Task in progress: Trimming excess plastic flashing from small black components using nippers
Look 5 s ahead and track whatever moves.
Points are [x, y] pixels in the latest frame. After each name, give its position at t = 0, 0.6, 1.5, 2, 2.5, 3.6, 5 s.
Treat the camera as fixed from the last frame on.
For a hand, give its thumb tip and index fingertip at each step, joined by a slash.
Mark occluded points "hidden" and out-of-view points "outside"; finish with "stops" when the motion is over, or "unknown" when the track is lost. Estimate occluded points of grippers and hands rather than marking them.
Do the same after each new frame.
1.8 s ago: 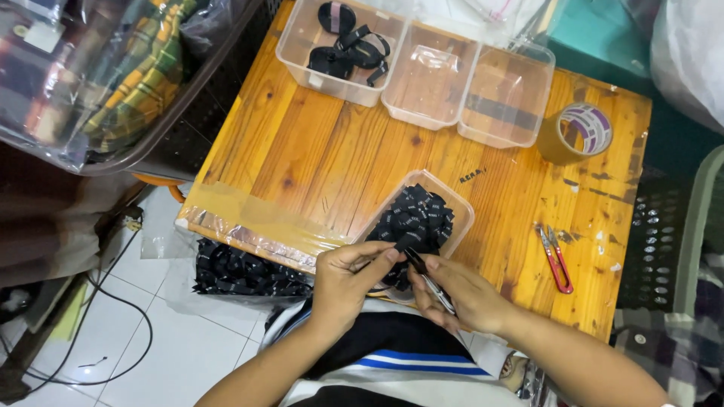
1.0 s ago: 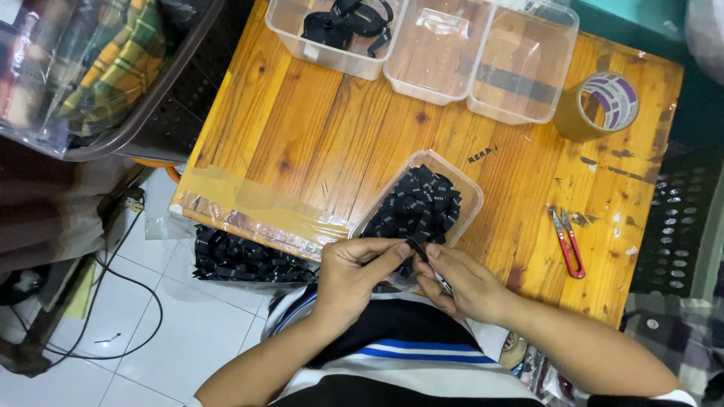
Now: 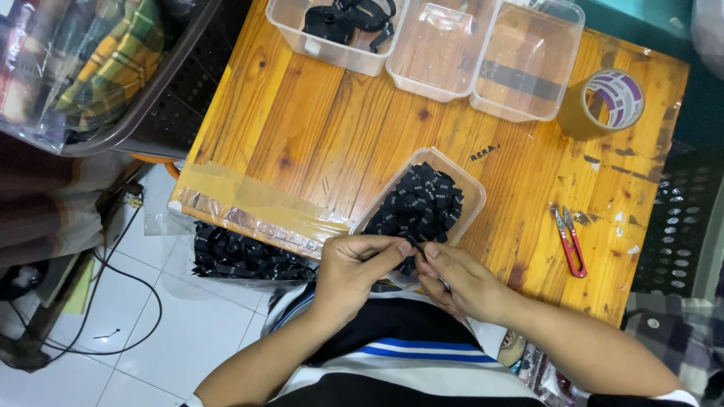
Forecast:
black thread nippers: [431, 267] [433, 269] [455, 247] [457, 243] [432, 265] stops
black printed label ribbon strip: [408, 244] [408, 246] [420, 262] [407, 236] stops
left hand: [409, 245]/[410, 237] [408, 250]/[409, 241] [418, 261]/[422, 256] [400, 246]/[404, 240] [408, 246]/[410, 237] [410, 247]/[415, 242] [406, 245]/[410, 238]
right hand: [435, 242]/[433, 281] [432, 242]/[434, 282] [426, 251]/[423, 243] [461, 226]/[437, 247] [438, 239]/[425, 278] [436, 239]/[432, 282] [436, 242]/[426, 279]

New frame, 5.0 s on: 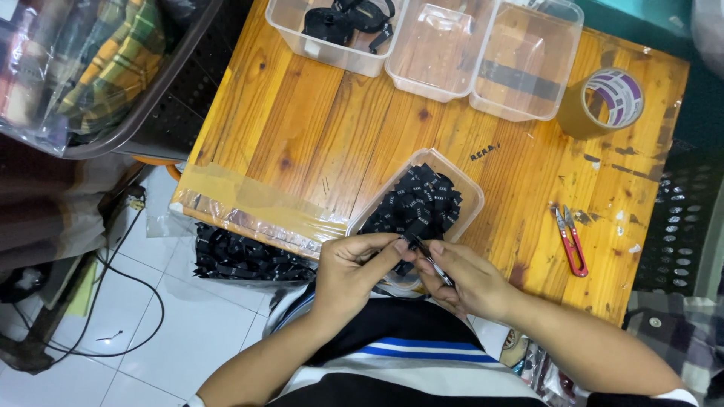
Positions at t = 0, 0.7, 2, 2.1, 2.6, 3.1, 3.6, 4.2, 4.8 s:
black thread nippers: [434, 266] [431, 263] [434, 264] [435, 264] [437, 261] [461, 234] [443, 259] [435, 268] [432, 264]
black printed label ribbon strip: [409, 241] [410, 242] [411, 244] [411, 244] [412, 242] [423, 251] [403, 231] [412, 244] [411, 243]
left hand: [406, 245]/[410, 237] [411, 250]/[414, 244] [409, 251]/[416, 245] [409, 251]/[417, 246] [411, 249]/[416, 244] [418, 264]/[424, 252] [399, 242]/[404, 235] [411, 253]/[416, 247] [410, 252]/[415, 246]
right hand: [436, 242]/[426, 279] [433, 238]/[429, 278] [434, 238]/[435, 276] [433, 239]/[436, 279] [439, 237]/[437, 274] [435, 241]/[430, 239] [448, 237]/[425, 261] [435, 241]/[425, 282] [436, 238]/[434, 284]

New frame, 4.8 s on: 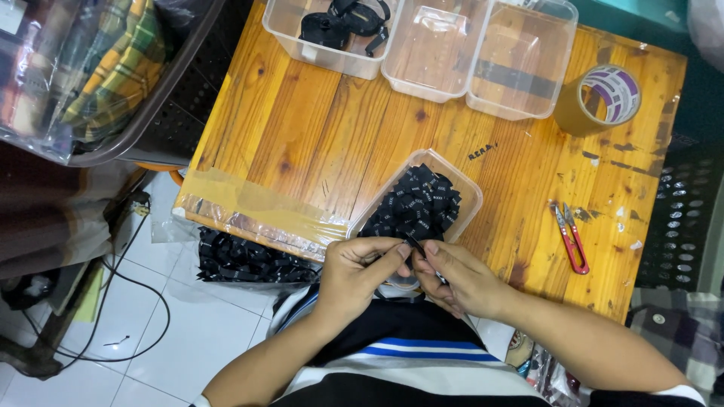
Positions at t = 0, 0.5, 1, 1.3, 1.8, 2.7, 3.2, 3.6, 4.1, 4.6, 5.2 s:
black thread nippers: [430, 263] [452, 242] [467, 223] [438, 262] [430, 263] [429, 262] [429, 262] [430, 261] [430, 262] [444, 248] [458, 221]
left hand: [407, 252]/[413, 246] [410, 258]/[415, 248] [408, 256]/[413, 249] [399, 241]/[405, 237] [399, 239]/[404, 232] [407, 248]/[412, 247] [408, 248]/[413, 247] [405, 246]/[410, 243] [406, 246]/[411, 243] stops
right hand: [433, 238]/[432, 283] [430, 250]/[423, 254] [453, 229]/[440, 236] [440, 241]/[425, 271] [432, 241]/[426, 277] [430, 238]/[425, 277] [430, 238]/[428, 276] [431, 236]/[430, 275] [430, 238]/[431, 275] [442, 242]/[430, 260] [447, 230]/[435, 235]

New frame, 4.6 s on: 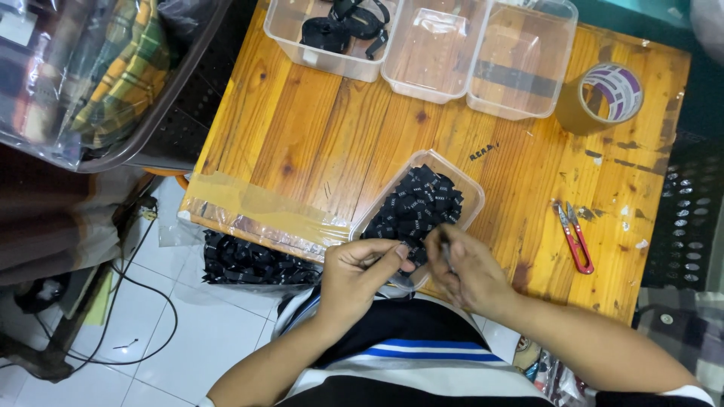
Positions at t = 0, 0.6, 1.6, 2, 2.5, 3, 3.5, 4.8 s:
black thread nippers: [446, 249] [459, 221] [430, 263] [429, 262] [431, 262] [435, 261] [452, 254] [437, 265]
black printed label ribbon strip: [407, 244] [413, 245] [407, 245] [407, 245] [407, 244] [408, 245] [416, 259] [390, 231]
left hand: [406, 249]/[412, 246] [407, 252]/[413, 249] [409, 251]/[414, 250] [409, 250]/[413, 249] [407, 251]/[412, 249] [406, 250]/[411, 247] [415, 262]/[421, 256] [390, 239]/[396, 236]
right hand: [443, 243]/[431, 261] [448, 230]/[437, 235] [431, 243]/[428, 279] [432, 245]/[430, 278] [431, 241]/[437, 285] [433, 240]/[440, 278] [419, 263]/[417, 246] [436, 247]/[429, 274]

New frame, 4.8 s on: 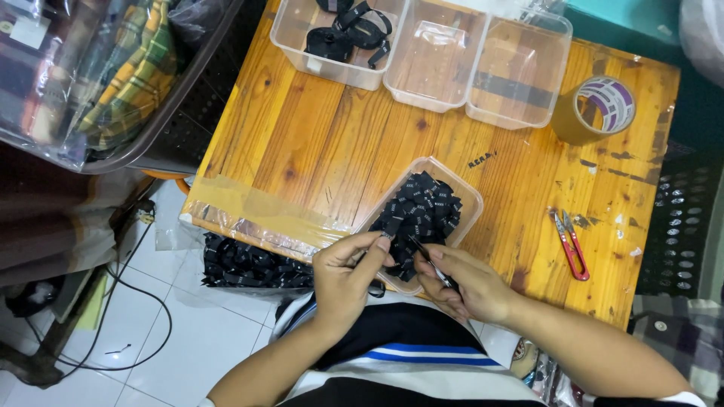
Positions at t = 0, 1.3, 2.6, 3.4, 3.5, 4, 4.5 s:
black printed label ribbon strip: [390, 234] [408, 248] [400, 236] [408, 251] stops
left hand: [391, 242]/[397, 239] [408, 255]/[412, 253] [395, 247]/[401, 248] [407, 257]/[413, 256] stops

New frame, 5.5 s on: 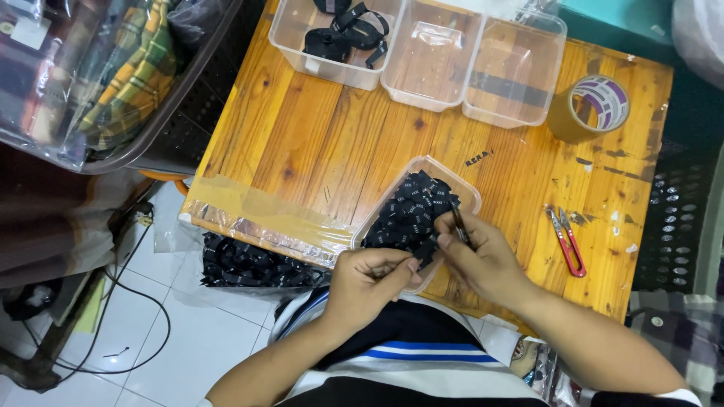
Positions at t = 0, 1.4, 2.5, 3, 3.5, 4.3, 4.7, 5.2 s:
black thread nippers: [462, 228] [432, 264] [427, 260] [448, 255] [453, 244] [432, 264] stops
black printed label ribbon strip: [425, 252] [400, 241] [406, 245] [419, 260] [403, 237] [398, 237] [405, 243] [406, 242]
left hand: [414, 265]/[421, 260] [400, 246]/[405, 247] [404, 251]/[410, 252] [415, 264]/[424, 262] [396, 249]/[404, 249] [395, 245]/[403, 244] [404, 249]/[411, 248] [405, 251]/[413, 250]
right hand: [442, 241]/[436, 239] [430, 246]/[431, 276] [428, 246]/[435, 279] [426, 252]/[417, 248] [457, 230]/[433, 251] [432, 250]/[431, 276] stops

